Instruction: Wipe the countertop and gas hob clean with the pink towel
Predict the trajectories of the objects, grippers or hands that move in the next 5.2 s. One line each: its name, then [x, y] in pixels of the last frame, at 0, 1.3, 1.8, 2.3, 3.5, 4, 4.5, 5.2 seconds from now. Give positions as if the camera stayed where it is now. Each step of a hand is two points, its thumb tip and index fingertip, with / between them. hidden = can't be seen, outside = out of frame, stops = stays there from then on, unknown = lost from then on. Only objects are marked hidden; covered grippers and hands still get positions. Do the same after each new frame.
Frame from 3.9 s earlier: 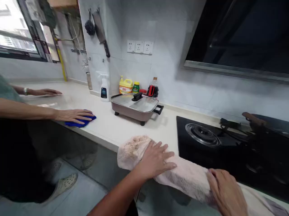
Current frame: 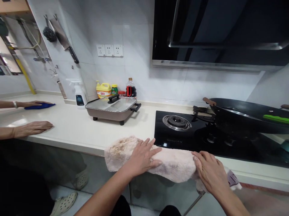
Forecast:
pink towel: [174, 164] [148, 159] [165, 162] [169, 164] [149, 160] [160, 163] [168, 159] [159, 156]
left hand: [160, 164]/[160, 149] [130, 151]/[128, 142] [141, 156]/[140, 146] [145, 154]/[145, 146] [127, 140]/[126, 139] [137, 152]/[134, 142] [153, 158]/[149, 146] [152, 157]/[148, 143]
right hand: [196, 158]/[193, 153] [160, 155]/[159, 150] [194, 161]/[190, 154] [191, 158]/[193, 155] [163, 169]/[165, 154] unknown

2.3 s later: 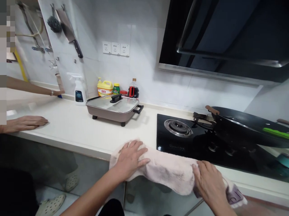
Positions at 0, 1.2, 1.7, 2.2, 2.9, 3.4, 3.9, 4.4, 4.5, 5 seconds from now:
pink towel: [172, 171] [151, 166] [163, 169] [169, 165] [160, 162] [146, 166] [166, 174] [191, 177] [190, 180] [153, 171]
left hand: [148, 160]/[147, 150] [128, 143]/[128, 142] [140, 157]/[136, 146] [156, 165]/[151, 151] [155, 163]/[150, 148] [146, 157]/[145, 144] [152, 158]/[149, 147] [179, 176]/[179, 164] [178, 177]/[179, 165] [150, 159]/[148, 152]
right hand: [194, 166]/[196, 163] [165, 176]/[167, 160] unknown

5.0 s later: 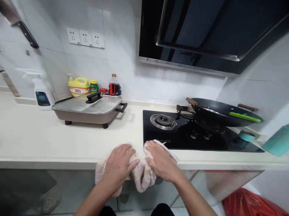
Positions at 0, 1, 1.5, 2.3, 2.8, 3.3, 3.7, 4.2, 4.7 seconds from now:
pink towel: [141, 171] [147, 176] [181, 169] [152, 180] [131, 178] [131, 180] stops
left hand: [136, 160]/[135, 153] [135, 157]/[130, 147] [163, 169]/[161, 155] [147, 165]/[146, 160] [125, 162]/[126, 159] [126, 163]/[126, 158] stops
right hand: [149, 159]/[145, 147] [192, 155]/[186, 150] [231, 156]/[226, 152] [176, 155]/[174, 153] [145, 160]/[149, 152] [142, 165]/[146, 152] stops

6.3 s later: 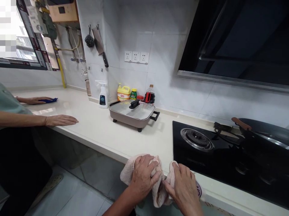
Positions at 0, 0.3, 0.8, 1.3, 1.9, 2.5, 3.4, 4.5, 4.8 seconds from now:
pink towel: [160, 189] [162, 189] [180, 201] [177, 194] [165, 184] [201, 196] [218, 206] [216, 204] outside
left hand: [158, 171]/[158, 166] [158, 170]/[159, 165] [168, 175]/[168, 168] [169, 176]/[170, 168] [159, 171]/[161, 164] [175, 177]/[171, 167] [193, 187]/[203, 181] [203, 196]/[214, 190] [204, 196]/[213, 189]
right hand: [169, 177]/[173, 165] [169, 177]/[172, 164] [224, 191]/[222, 182] [203, 181]/[203, 174] [172, 177]/[175, 165] [288, 212]/[277, 201] outside [230, 189]/[218, 180] outside/[281, 203]

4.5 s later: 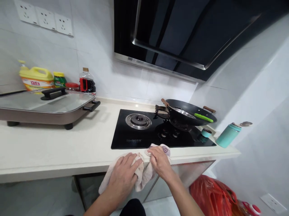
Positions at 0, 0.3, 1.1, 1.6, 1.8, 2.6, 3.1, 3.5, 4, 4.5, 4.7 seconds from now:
pink towel: [143, 171] [150, 178] [147, 177] [154, 176] [153, 174] [130, 177] [104, 185] [109, 192] [115, 188] [114, 180] [112, 180]
left hand: [133, 171]/[142, 161] [134, 171]/[141, 161] [135, 172]/[142, 161] [135, 172]/[142, 161] [138, 175]/[143, 162] [123, 174]/[131, 164] [90, 180]/[99, 168] [102, 170]/[100, 169] [92, 151]/[91, 154] [88, 147]/[89, 140] [97, 154]/[96, 142]
right hand: [153, 155]/[147, 152] [182, 151]/[180, 149] [162, 151]/[160, 151] [182, 148]/[179, 148] [187, 140]/[184, 139] [132, 155]/[133, 143] [111, 161]/[111, 154] [125, 161]/[127, 153] [139, 156]/[137, 153] stops

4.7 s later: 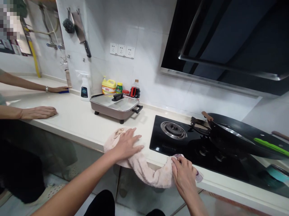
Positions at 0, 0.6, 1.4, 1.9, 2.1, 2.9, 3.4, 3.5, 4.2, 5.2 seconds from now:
pink towel: [149, 174] [138, 163] [141, 169] [143, 170] [146, 172] [139, 163] [132, 157] [131, 156] [136, 160] [157, 163]
left hand: [141, 147]/[140, 137] [168, 170]/[170, 165] [168, 181]/[166, 175] [158, 177]/[152, 179] [156, 158]/[156, 157] [171, 171]/[170, 162] [155, 169]/[161, 157] [152, 168]/[158, 157] [166, 173]/[167, 161] [231, 199]/[224, 176]
right hand: [174, 164]/[172, 159] [180, 166]/[177, 160] [186, 177]/[189, 182] [188, 174]/[184, 173] [185, 166]/[179, 167] [175, 162]/[172, 161] [162, 160]/[161, 157] [160, 160]/[159, 157] [175, 162]/[171, 157] [226, 181]/[224, 177]

